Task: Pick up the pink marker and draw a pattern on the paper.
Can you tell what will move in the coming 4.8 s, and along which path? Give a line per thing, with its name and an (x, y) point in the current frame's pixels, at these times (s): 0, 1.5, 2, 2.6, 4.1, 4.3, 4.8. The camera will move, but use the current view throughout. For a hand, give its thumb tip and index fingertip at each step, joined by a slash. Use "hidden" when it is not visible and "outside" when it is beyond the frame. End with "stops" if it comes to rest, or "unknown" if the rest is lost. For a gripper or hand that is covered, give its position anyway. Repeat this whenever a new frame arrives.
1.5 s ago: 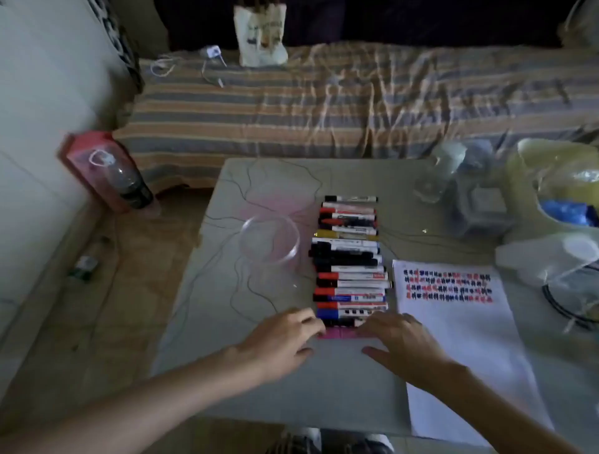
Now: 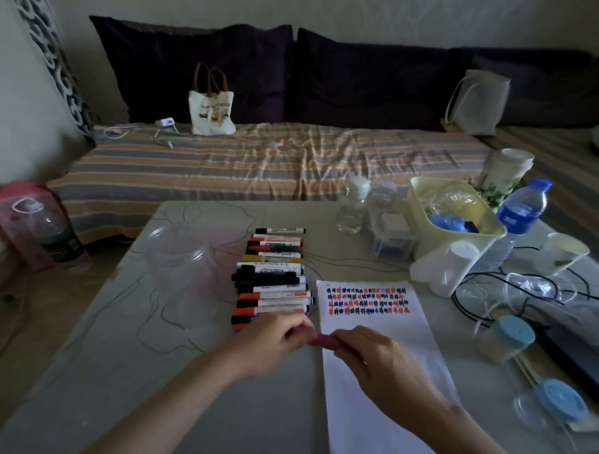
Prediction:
pink marker: (323, 341) (367, 304) (362, 306) (364, 308) (375, 316) (373, 333) (348, 332)
left hand: (318, 333)/(314, 338) (329, 346)/(321, 328) (329, 345)/(320, 327) (328, 344)/(320, 326) (314, 329)/(315, 313) (314, 335)/(314, 318) (321, 338)/(322, 326)
right hand: (333, 347)/(327, 339) (346, 302)/(344, 311) (338, 316)/(340, 320) (339, 314)/(341, 318) (348, 318)/(353, 315) (357, 324)/(349, 332) (340, 328)/(339, 333)

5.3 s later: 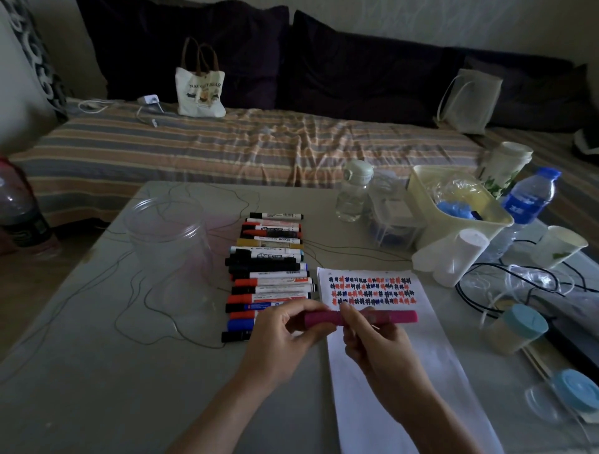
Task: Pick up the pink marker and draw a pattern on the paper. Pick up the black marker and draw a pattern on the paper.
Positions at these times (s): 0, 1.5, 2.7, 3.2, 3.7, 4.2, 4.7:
pink marker: (360, 317) (353, 256) stops
black marker with white barrel: (237, 336) (289, 336) (327, 334) (340, 329) (366, 310) (380, 285) (375, 293)
left hand: (335, 325)/(334, 309) (284, 348)/(286, 331) (316, 324)/(322, 329) (291, 276)/(302, 281) (325, 332)/(327, 323) (329, 333)/(332, 319) (329, 332)/(331, 320)
right hand: (341, 307)/(345, 320) (325, 282)/(320, 272) (341, 338)/(335, 336) (336, 334)/(335, 335) (375, 307)/(372, 281) (347, 293)/(346, 303) (344, 299)/(347, 312)

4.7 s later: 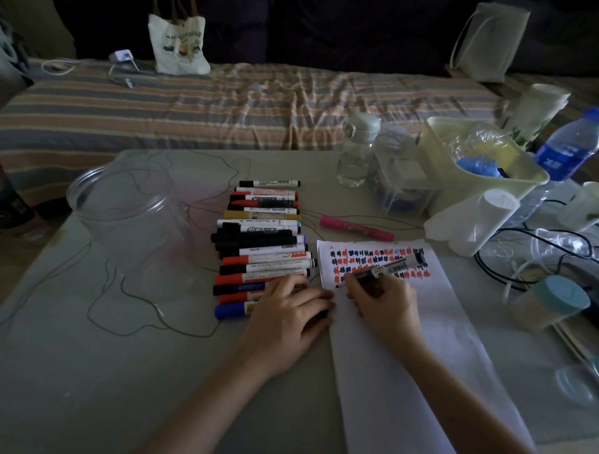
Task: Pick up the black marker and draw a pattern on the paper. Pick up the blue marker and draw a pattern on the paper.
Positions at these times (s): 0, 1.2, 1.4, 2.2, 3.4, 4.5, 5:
black marker with white barrel: (385, 269) (385, 271) (392, 268) (407, 286) (357, 244) (331, 198) (338, 194)
left hand: (331, 315)/(334, 300) (331, 315)/(334, 300) (334, 318)/(336, 303) (315, 285)/(323, 279) (316, 233)/(309, 216) (296, 236)/(295, 219) (287, 242)/(290, 223)
right hand: (348, 276)/(352, 291) (349, 282)/(352, 291) (352, 274)/(356, 288) (382, 272)/(365, 282) (379, 245)/(371, 244) (348, 206)/(335, 181) (332, 211)/(320, 194)

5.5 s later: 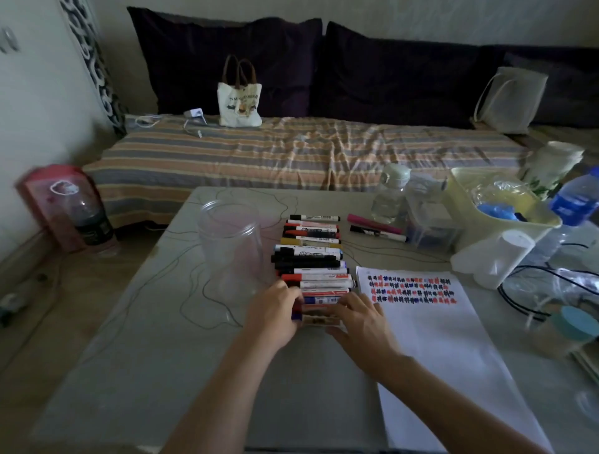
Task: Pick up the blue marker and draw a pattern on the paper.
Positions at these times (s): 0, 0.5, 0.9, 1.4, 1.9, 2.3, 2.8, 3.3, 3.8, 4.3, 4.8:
blue marker with white barrel: (316, 318) (332, 302) (372, 304) (405, 327) (438, 296) (428, 288) (412, 294) (413, 294) (413, 295) (413, 295) (418, 285)
red marker with white barrel: (334, 321) (334, 321) (334, 321) (337, 365) (272, 328) (296, 315) (300, 311) stops
dark blue marker with black cap: (320, 301) (320, 301) (320, 301) (328, 337) (310, 312) (304, 306) stops
left hand: (304, 312)/(305, 297) (317, 282)/(318, 277) (368, 284)/(375, 285) (351, 372)/(344, 351) (335, 329)/(345, 316) (363, 324)/(372, 310) (382, 344)/(372, 322) (382, 344)/(372, 322) (382, 344)/(374, 322) (383, 344)/(374, 322) (329, 289)/(339, 276)
right hand: (327, 335)/(325, 312) (344, 320)/(342, 316) (369, 305)/(369, 328) (412, 323)/(406, 336) (431, 318)/(427, 292) (398, 289)/(399, 294) (384, 294)/(387, 306) (386, 295)/(389, 309) (385, 295)/(388, 310) (386, 298)/(390, 312) (388, 285)/(389, 282)

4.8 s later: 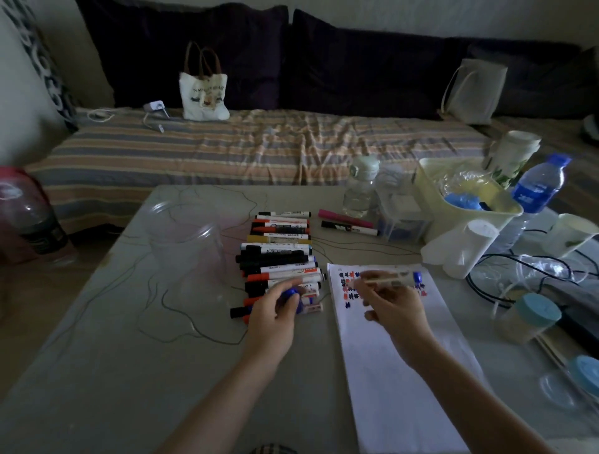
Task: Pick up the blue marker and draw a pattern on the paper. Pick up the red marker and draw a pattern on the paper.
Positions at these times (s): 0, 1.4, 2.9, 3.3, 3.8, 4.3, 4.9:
blue marker with white barrel: (388, 281) (242, 259) (193, 268) stops
red marker with white barrel: (305, 310) hidden (295, 308) (341, 307) (392, 286) (391, 289) (391, 292)
left hand: (296, 292)/(306, 277) (188, 244)/(173, 227) (279, 298)/(280, 290) (267, 267)/(281, 270) (332, 313)/(341, 306) (350, 331)/(344, 314) (349, 330)/(342, 317)
right hand: (357, 284)/(358, 281) (257, 275)/(246, 286) (308, 319)/(306, 322) (352, 314)/(349, 315) (394, 303)/(392, 271) (366, 284)/(364, 287) (361, 296)/(363, 302)

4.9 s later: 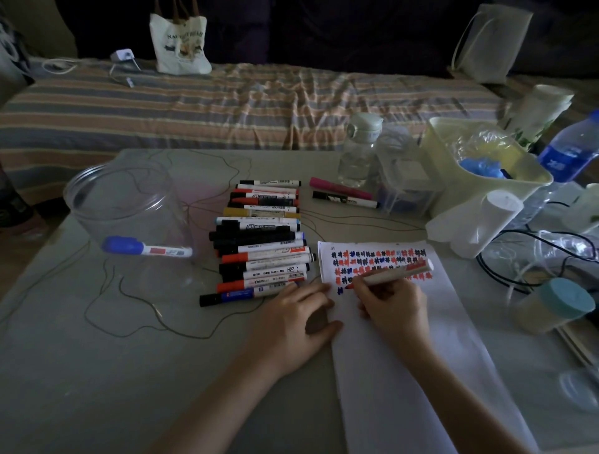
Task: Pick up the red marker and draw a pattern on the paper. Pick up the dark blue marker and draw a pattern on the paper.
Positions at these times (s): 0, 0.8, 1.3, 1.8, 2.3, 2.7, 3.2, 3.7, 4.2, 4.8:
red marker with white barrel: (391, 274) (391, 272) (390, 274) (405, 267) (414, 304) (398, 307) (362, 298) (323, 270) (346, 214) (361, 213)
dark blue marker with black cap: (248, 293) (248, 293) (248, 293) (248, 293) (248, 293) (248, 293) (248, 293) (248, 293) (243, 294) (237, 319)
left hand: (340, 321)/(333, 304) (340, 321)/(333, 304) (342, 321)/(334, 303) (314, 294)/(331, 288) (308, 276)/(305, 256) (321, 290)/(318, 275) (316, 290)/(306, 280) (278, 290)/(267, 271) (238, 313)/(244, 292) (273, 295)/(268, 283)
right hand: (356, 279)/(359, 287) (357, 281)/(360, 288) (356, 281)/(359, 291) (366, 267)/(367, 282) (381, 287)/(365, 290) (368, 297)/(361, 295) (343, 287)/(332, 294) (331, 274)/(329, 272) (361, 219)/(348, 195) (292, 300)/(283, 276)

